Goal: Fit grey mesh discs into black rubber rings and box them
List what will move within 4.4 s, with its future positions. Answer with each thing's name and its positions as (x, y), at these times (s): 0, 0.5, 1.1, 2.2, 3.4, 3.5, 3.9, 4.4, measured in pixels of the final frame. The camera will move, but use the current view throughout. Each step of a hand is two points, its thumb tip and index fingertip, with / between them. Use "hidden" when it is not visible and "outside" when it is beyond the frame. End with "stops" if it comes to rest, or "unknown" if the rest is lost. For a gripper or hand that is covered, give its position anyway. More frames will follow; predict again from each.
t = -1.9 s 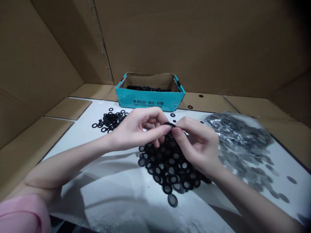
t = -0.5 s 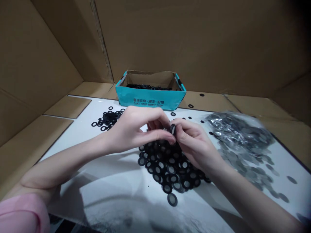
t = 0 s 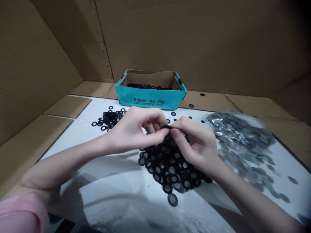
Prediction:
black rubber ring with mesh disc: (168, 127) (174, 131) (170, 129) (166, 133) (166, 146) (166, 146) (164, 143) hidden
left hand: (166, 132)/(163, 135) (177, 144)/(176, 126) (175, 142)/(173, 128) (164, 134)/(161, 135) (172, 150)/(162, 150) (171, 148)/(160, 150) (165, 145)/(165, 143) (121, 118)/(120, 113)
right hand: (171, 131)/(171, 139) (175, 126)/(174, 141) (172, 129)/(172, 141) (160, 137)/(161, 133) (167, 146)/(157, 137) (167, 146)/(158, 137) (171, 143)/(159, 137) (198, 147)/(191, 134)

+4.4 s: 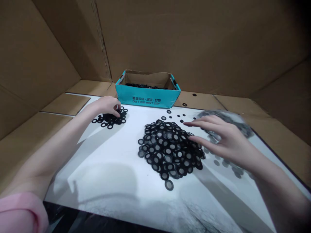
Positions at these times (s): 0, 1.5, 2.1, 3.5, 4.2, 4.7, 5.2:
black rubber ring: hidden hidden (120, 105) (159, 122) (162, 128) (164, 133) (160, 134)
grey mesh disc: hidden hidden hidden (159, 123) (162, 128) (164, 133) (160, 135)
left hand: (120, 115)/(118, 110) (122, 106)/(118, 108) (124, 108)/(119, 108) (156, 122)/(154, 123) (162, 129)/(159, 132) (164, 134)/(159, 136) (161, 137)/(157, 138)
right hand: (191, 137)/(185, 127) (233, 147)/(235, 150) (216, 148)/(217, 146) (159, 121)/(159, 123) (160, 131)/(165, 138) (162, 138)/(168, 146) (159, 140)/(164, 148)

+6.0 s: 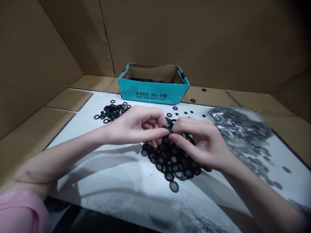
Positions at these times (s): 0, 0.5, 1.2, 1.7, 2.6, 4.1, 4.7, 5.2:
left hand: (169, 133)/(162, 134) (170, 131)/(164, 132) (163, 136)/(157, 138) (174, 143)/(170, 131) (166, 130)/(165, 133) (167, 132)/(165, 131) (169, 131)/(166, 130) (160, 127)/(166, 110)
right hand: (170, 135)/(176, 145) (168, 132)/(175, 141) (167, 134)/(169, 141) (171, 129)/(173, 144) (171, 131)/(170, 136) (163, 134)/(163, 132) (165, 132)/(164, 126) (174, 126)/(173, 118)

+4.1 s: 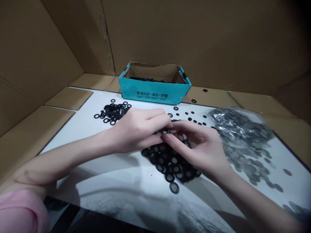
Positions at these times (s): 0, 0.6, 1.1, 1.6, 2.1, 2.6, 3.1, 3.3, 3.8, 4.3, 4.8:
left hand: (169, 133)/(166, 131) (170, 131)/(168, 130) (161, 127)/(168, 110) (132, 105)/(130, 95) (122, 109)/(121, 105) (124, 107)/(120, 105) (123, 108)/(123, 104) (125, 106)/(124, 103) (123, 107)/(124, 103) (126, 104)/(125, 103) (125, 103)/(125, 99)
right hand: (164, 134)/(165, 132) (166, 133)/(166, 127) (175, 126)/(175, 119) (178, 137)/(179, 132) (197, 126)/(197, 126) (182, 137)/(180, 133) (195, 149)/(187, 137) (196, 151)/(188, 139) (199, 158)/(188, 148) (192, 133)/(186, 126) (217, 130)/(212, 128)

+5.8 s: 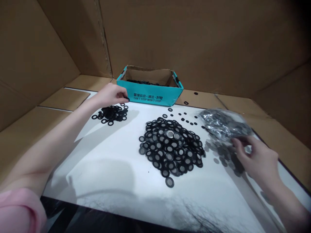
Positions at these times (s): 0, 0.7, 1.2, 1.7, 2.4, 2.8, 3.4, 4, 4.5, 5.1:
black rubber ring: (126, 98) (148, 118) (157, 125) (161, 127) (166, 129) (162, 134) (164, 138) (167, 129) (160, 133) (159, 129)
grey mesh disc: hidden (196, 129) (159, 128) (161, 127) (166, 129) (162, 134) (164, 139) (167, 130) (160, 134) (159, 130)
left hand: (129, 102)/(126, 101) (146, 122)/(143, 119) (156, 134)/(153, 129) (160, 132)/(157, 129) (169, 131)/(161, 131) (162, 139)/(154, 139) (164, 144)/(155, 143) (167, 133)/(162, 135) (160, 139)/(154, 140) (160, 136)/(155, 134)
right hand: (231, 142)/(235, 144) (198, 128)/(199, 128) (161, 128)/(166, 122) (162, 128)/(165, 137) (161, 135)/(164, 141) (161, 138)/(164, 146) (161, 142)/(168, 148) (169, 130)/(169, 140) (164, 133)/(165, 142) (165, 130)/(166, 139)

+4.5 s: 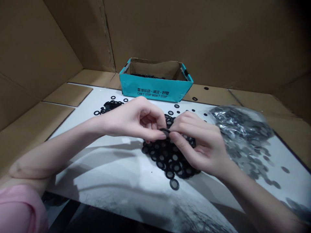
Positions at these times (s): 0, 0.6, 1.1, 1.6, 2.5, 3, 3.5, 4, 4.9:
black rubber ring: (165, 133) (164, 128) (167, 126) (171, 126) (169, 125) (167, 123) (171, 121) (172, 126) (174, 129)
grey mesh disc: (165, 133) (165, 129) (167, 128) (171, 127) (169, 126) (167, 124) (172, 122) (172, 126) (174, 129)
left hand: (166, 139)/(159, 139) (165, 135)/(160, 134) (170, 134)/(162, 134) (172, 130)/(164, 133) (171, 132)/(166, 133) (167, 129)/(164, 132) (169, 126)/(167, 127) (167, 128)/(165, 132) (174, 141)/(177, 131)
right hand: (171, 132)/(172, 143) (172, 129)/(173, 139) (173, 127)/(174, 137) (174, 129)/(176, 139) (174, 126)/(176, 133) (171, 127)/(172, 135) (173, 125)/(174, 131) (174, 128)/(176, 134) (174, 128)/(164, 132)

